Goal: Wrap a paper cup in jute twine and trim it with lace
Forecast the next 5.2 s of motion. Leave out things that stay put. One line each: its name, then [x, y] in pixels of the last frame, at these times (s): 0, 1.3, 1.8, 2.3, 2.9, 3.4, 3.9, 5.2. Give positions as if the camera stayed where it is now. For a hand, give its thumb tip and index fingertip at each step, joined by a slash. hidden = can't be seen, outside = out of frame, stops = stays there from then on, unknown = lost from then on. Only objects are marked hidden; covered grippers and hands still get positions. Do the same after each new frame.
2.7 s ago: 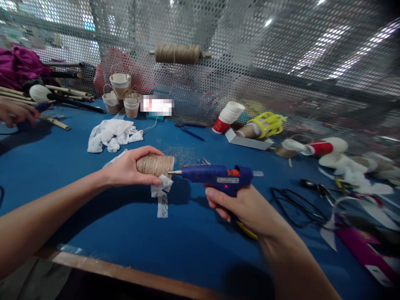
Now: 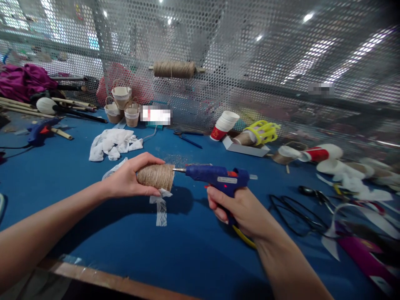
twine-wrapped paper cup: [156, 177] [155, 176] [154, 169] [155, 166] [157, 168] [168, 170] [173, 174] [162, 208]
blue hot glue gun: [221, 178] [219, 179] [232, 162] [222, 163] [219, 174] stops
white lace strip: [161, 206] [162, 205] [160, 199] [161, 193] [163, 192] [171, 194] [164, 180] [167, 188]
left hand: [159, 192]/[163, 164] [159, 192]/[163, 165] [160, 182]/[158, 161] [160, 175]/[160, 162] [162, 175]/[161, 164] [170, 187]/[170, 171] [160, 187]/[157, 176] [156, 174]/[150, 178]
right hand: [204, 186]/[213, 206] [202, 187]/[208, 207] [217, 168]/[218, 169] [219, 163]/[219, 168] [176, 183]/[170, 173] [182, 179]/[181, 178] [183, 179]/[184, 181] [179, 201]/[179, 200]

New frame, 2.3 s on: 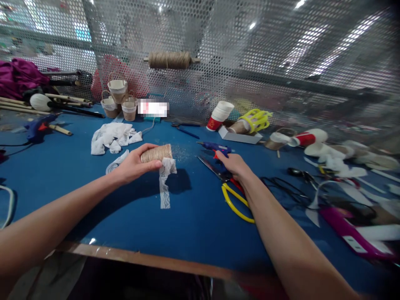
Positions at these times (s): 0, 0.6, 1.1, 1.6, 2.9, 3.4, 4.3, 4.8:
twine-wrapped paper cup: [157, 155] [160, 156] [170, 158] [175, 162] [167, 191] [166, 194] [166, 184] [167, 170]
white lace strip: [164, 180] [167, 178] [174, 179] [167, 167] [170, 173] [171, 176] [169, 166] [172, 166]
left hand: [163, 163]/[161, 152] [165, 162]/[163, 153] [173, 171]/[172, 159] [163, 173]/[160, 164] [160, 161]/[154, 166] [161, 166]/[155, 169] [159, 155]/[155, 158] [177, 184]/[168, 159]
right hand: [216, 152]/[217, 156] [178, 169]/[172, 160] [184, 164]/[183, 164] [184, 166]/[185, 167] [182, 183]/[183, 182] [183, 186]/[182, 185] [182, 178]/[181, 177] [177, 175]/[177, 174]

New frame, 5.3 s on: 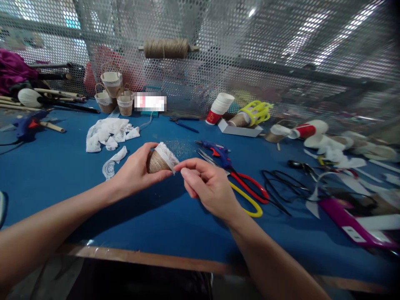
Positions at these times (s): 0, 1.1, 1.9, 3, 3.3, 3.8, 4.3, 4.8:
twine-wrapped paper cup: [162, 160] [164, 167] [165, 171] [161, 166] [160, 166] [161, 164] [162, 167] [164, 167]
white lace strip: [168, 156] [171, 163] [174, 170] [173, 162] [172, 160] [172, 161] [172, 162] [173, 164]
left hand: [170, 172]/[161, 148] [167, 179]/[165, 153] [166, 180]/[171, 156] [172, 173]/[167, 157] [171, 168]/[166, 157] [172, 175]/[165, 154] [170, 179]/[166, 153] [165, 180]/[168, 152]
right hand: [183, 169]/[175, 172] [179, 174]/[172, 166] [180, 174]/[171, 158] [182, 181]/[167, 167] [182, 180]/[168, 170] [180, 180]/[167, 167] [179, 181]/[166, 166] [184, 166]/[176, 158]

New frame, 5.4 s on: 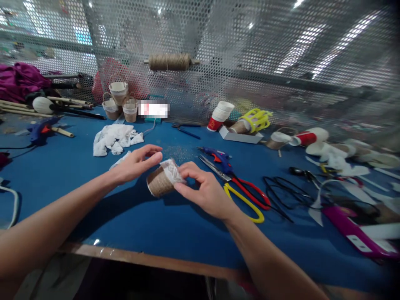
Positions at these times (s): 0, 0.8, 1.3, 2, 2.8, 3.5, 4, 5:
twine-wrapped paper cup: [163, 179] [161, 181] [171, 167] [160, 160] [161, 166] [163, 163] [161, 164] [158, 164]
blue hot glue gun: [220, 158] [220, 158] [220, 158] [220, 158] [220, 158] [218, 158] [224, 149] [212, 175]
white lace strip: [172, 171] [167, 176] [177, 181] [169, 169] [171, 169] [162, 183] [158, 181] [156, 180]
left hand: [164, 155]/[164, 152] [163, 166]/[159, 165] [173, 194]/[167, 191] [166, 157]/[164, 153] [170, 161]/[170, 160] [174, 174]/[166, 159] [169, 173]/[163, 159] [164, 172]/[159, 163]
right hand: [177, 183]/[181, 187] [173, 187]/[178, 190] [179, 176]/[181, 177] [178, 170]/[179, 170] [170, 176]/[172, 177] [219, 156]/[221, 155] [213, 165]/[216, 166] [198, 186]/[209, 193]

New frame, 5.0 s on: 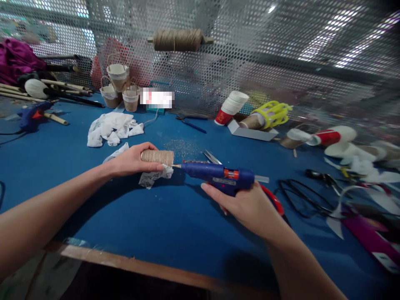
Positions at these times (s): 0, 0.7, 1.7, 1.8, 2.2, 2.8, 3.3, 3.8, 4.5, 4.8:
blue hot glue gun: [221, 177] [220, 175] [220, 173] [219, 173] [219, 172] [222, 169] [223, 169] [223, 171] [227, 171] [231, 166]
left hand: [164, 167]/[159, 157] [164, 166]/[158, 157] [164, 167]/[158, 158] [164, 166]/[158, 157] [163, 164]/[159, 157] [163, 169]/[160, 158] [164, 170]/[161, 154] [164, 172]/[161, 152] [163, 173]/[161, 149] [163, 176]/[163, 150]
right hand: [201, 186]/[214, 195] [202, 184]/[215, 194] [202, 181]/[216, 199] [201, 182]/[209, 196] [202, 182]/[206, 196] [204, 178]/[206, 193] [205, 179]/[206, 192] [205, 179]/[209, 195] [208, 180]/[216, 198] [210, 175]/[218, 193]

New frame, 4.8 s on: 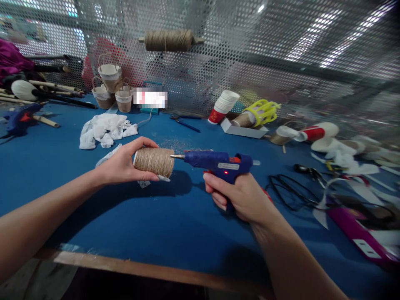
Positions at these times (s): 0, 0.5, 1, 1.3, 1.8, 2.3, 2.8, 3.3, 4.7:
right hand: [202, 174]/[210, 191] [203, 175]/[212, 193] [201, 178]/[211, 195] [201, 178]/[211, 195] [204, 175]/[210, 192] [205, 173]/[214, 191] [204, 177]/[219, 198] [203, 172]/[205, 188] [204, 170]/[206, 186]

